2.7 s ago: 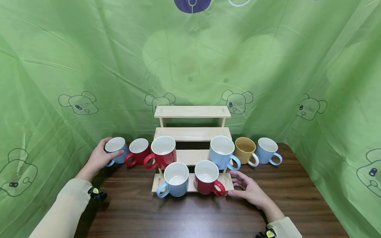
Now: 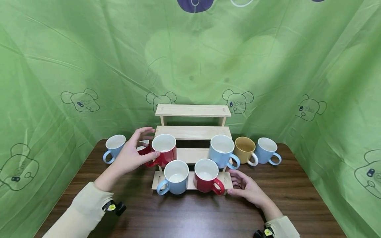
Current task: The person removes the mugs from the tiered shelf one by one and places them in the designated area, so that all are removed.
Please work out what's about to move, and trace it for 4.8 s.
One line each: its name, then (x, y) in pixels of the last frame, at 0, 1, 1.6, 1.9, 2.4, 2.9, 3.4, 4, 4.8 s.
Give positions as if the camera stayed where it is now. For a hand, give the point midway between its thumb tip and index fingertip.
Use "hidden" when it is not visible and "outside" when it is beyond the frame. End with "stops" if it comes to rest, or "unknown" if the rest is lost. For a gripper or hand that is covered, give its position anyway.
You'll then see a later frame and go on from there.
red mug with white interior: (165, 149) (165, 149) (165, 149) (165, 149) (165, 149) (165, 150) (163, 149) (160, 146) (155, 144)
left hand: (153, 141) (161, 145) (163, 145) (164, 145) (165, 145) (165, 145) (163, 145) (160, 142) (154, 139)

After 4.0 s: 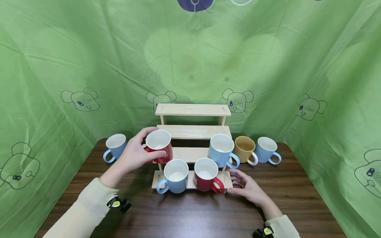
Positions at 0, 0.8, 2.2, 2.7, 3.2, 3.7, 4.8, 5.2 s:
red mug with white interior: (160, 145) (155, 144) (132, 143) (127, 148) (126, 157) (127, 164) (127, 167) (127, 168)
left hand: (160, 141) (154, 138) (130, 138) (125, 143) (124, 152) (125, 159) (125, 163) (125, 165)

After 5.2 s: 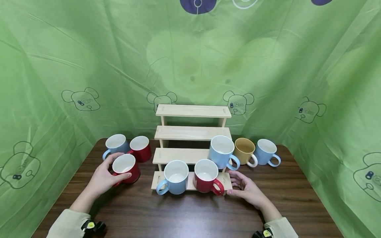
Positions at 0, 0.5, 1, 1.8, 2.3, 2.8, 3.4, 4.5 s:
left hand: (124, 165) (125, 167) (125, 167) (125, 167) (124, 165) (124, 159) (131, 159) (151, 179)

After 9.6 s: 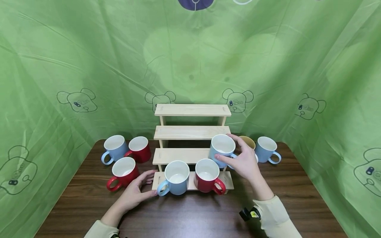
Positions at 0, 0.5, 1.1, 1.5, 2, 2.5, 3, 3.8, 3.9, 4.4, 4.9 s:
light blue mug with white interior: (222, 150) (231, 148) (248, 150) (257, 154) (260, 162) (256, 168) (255, 170) (254, 172) stops
right hand: (221, 146) (231, 144) (249, 146) (259, 150) (262, 158) (258, 165) (257, 168) (255, 169) stops

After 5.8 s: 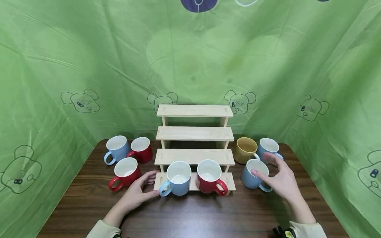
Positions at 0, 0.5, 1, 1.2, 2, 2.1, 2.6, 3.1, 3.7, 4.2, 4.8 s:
right hand: (259, 163) (246, 163) (229, 162) (222, 163) (212, 168) (211, 168) (209, 172) stops

